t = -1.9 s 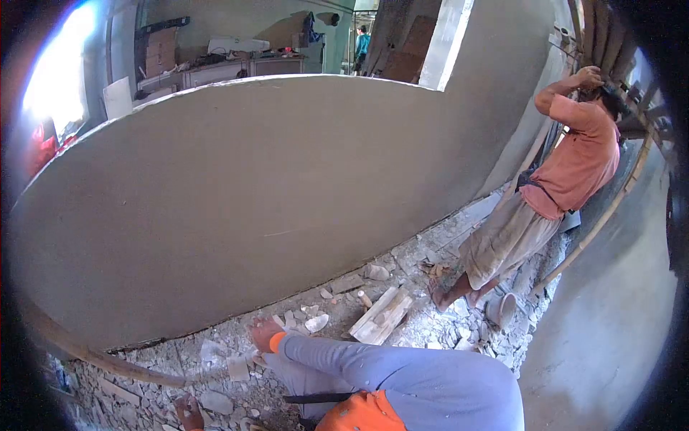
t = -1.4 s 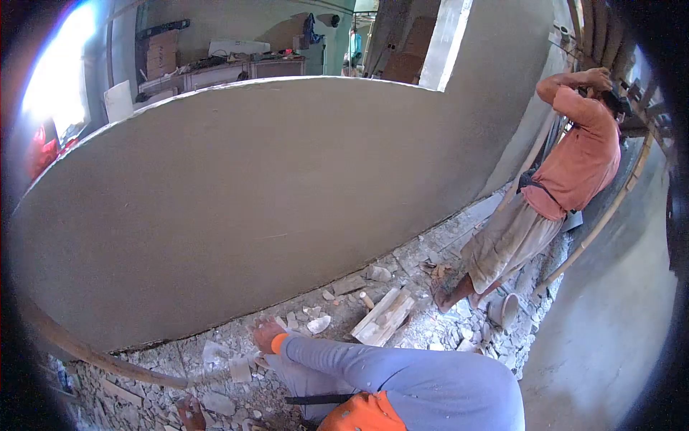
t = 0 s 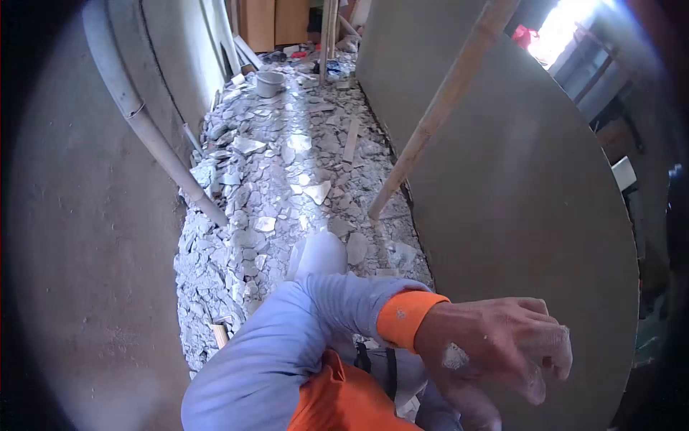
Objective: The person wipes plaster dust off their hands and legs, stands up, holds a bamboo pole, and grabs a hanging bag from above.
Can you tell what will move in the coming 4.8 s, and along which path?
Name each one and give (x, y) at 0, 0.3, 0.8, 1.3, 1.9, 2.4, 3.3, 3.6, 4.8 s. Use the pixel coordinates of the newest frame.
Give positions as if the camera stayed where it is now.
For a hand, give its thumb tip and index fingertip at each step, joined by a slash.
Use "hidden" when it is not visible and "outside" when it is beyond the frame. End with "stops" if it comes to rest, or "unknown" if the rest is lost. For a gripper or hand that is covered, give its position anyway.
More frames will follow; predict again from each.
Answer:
left hand: outside/(519, 405) outside/(535, 408) outside/(524, 426) outside/(535, 417) outside/(527, 420) outside/(514, 430) (389, 272)/(391, 259) (387, 272)/(393, 259) (403, 284)/(405, 269)

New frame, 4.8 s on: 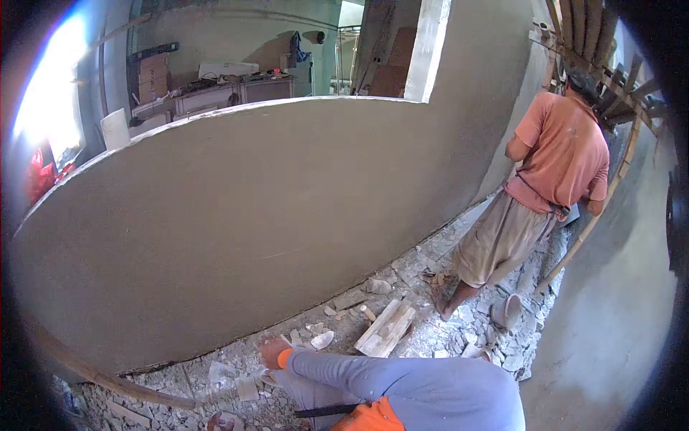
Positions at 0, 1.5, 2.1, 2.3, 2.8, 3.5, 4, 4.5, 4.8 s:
right hand: (264, 360)/(259, 343) (267, 358)/(259, 340) (266, 361)/(260, 344) (266, 361)/(260, 343) (266, 358)/(261, 345) (264, 361)/(268, 347) (260, 361)/(260, 342) (262, 361)/(261, 343) (268, 357)/(272, 355)

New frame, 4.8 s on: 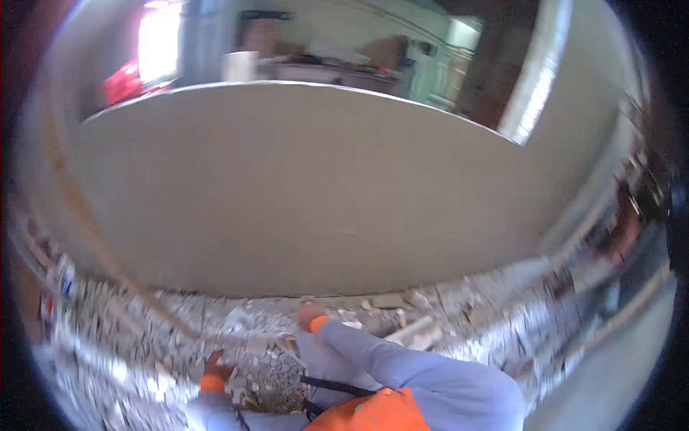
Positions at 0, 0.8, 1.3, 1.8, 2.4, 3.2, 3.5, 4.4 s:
right hand: (302, 318)/(306, 318) (305, 314)/(305, 303) stops

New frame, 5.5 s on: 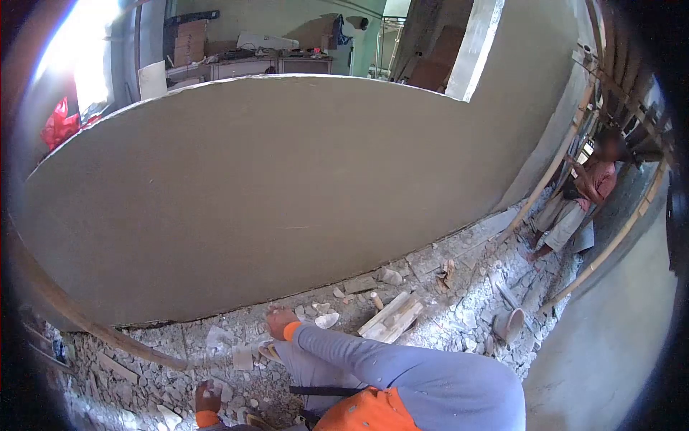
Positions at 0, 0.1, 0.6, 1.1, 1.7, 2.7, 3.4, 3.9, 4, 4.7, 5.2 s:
left hand: (220, 387)/(213, 386) (220, 388)/(213, 386) (221, 389)/(213, 385) (218, 389)/(209, 384) (217, 386)/(205, 381) (172, 400)/(166, 397) outside outside outside outside outside
right hand: (268, 325)/(271, 316) (268, 326)/(271, 316) (268, 326)/(271, 316) (267, 327)/(272, 319) (267, 326)/(269, 316) (262, 328)/(268, 314) (254, 339)/(255, 327) (266, 389)/(264, 383) (263, 388)/(261, 382) (267, 395)/(262, 387) (233, 402)/(224, 391)

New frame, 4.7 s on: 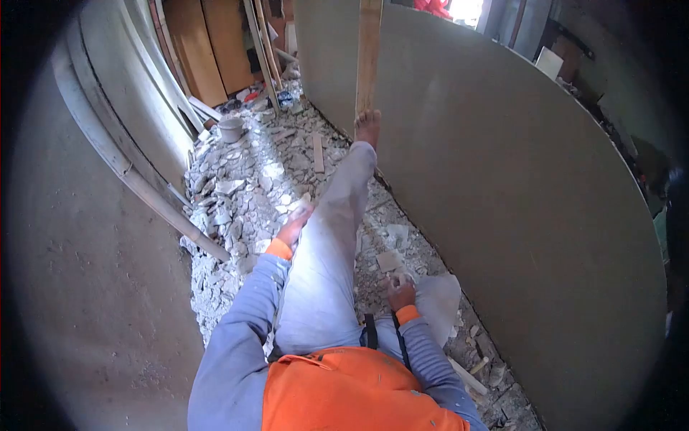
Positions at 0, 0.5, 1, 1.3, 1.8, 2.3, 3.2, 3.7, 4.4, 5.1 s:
left hand: (309, 212)/(314, 209) (310, 213)/(312, 211) (306, 200)/(304, 205) (311, 212)/(311, 208) (305, 225)/(306, 215) (313, 214)/(314, 212) (324, 225)/(320, 205) (319, 213)/(324, 214) (321, 219)/(320, 227) (318, 251)/(299, 236)
right hand: (387, 282)/(393, 276) (374, 252)/(381, 243) (355, 216)/(357, 216) (354, 215)/(356, 215) (362, 225)/(357, 228) (358, 219)/(357, 218) (364, 212)/(360, 215) (364, 221)/(359, 224) (365, 232)/(364, 234) (388, 241)/(386, 243)

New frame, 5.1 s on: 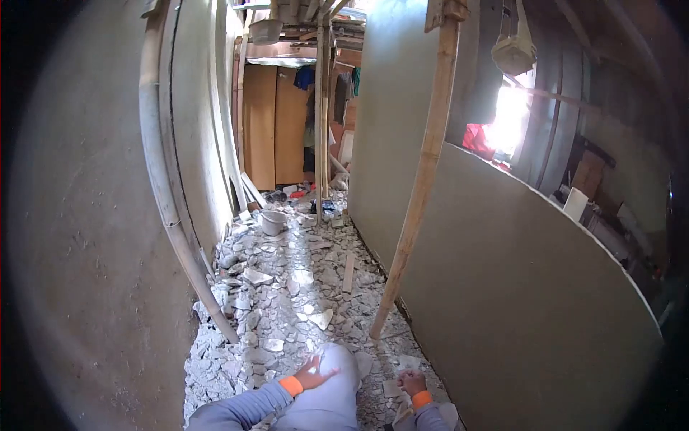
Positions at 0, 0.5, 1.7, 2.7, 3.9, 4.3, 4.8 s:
left hand: (336, 371)/(320, 352) (356, 372)/(339, 350) (346, 369)/(331, 352) (392, 375)/(390, 353) (387, 380)/(390, 359) (387, 381)/(392, 367) (403, 382)/(396, 368)
right hand: (402, 373)/(400, 374) (395, 376)/(398, 375) (430, 401)/(446, 398) (440, 396)/(452, 398) (442, 397)/(450, 398) stops

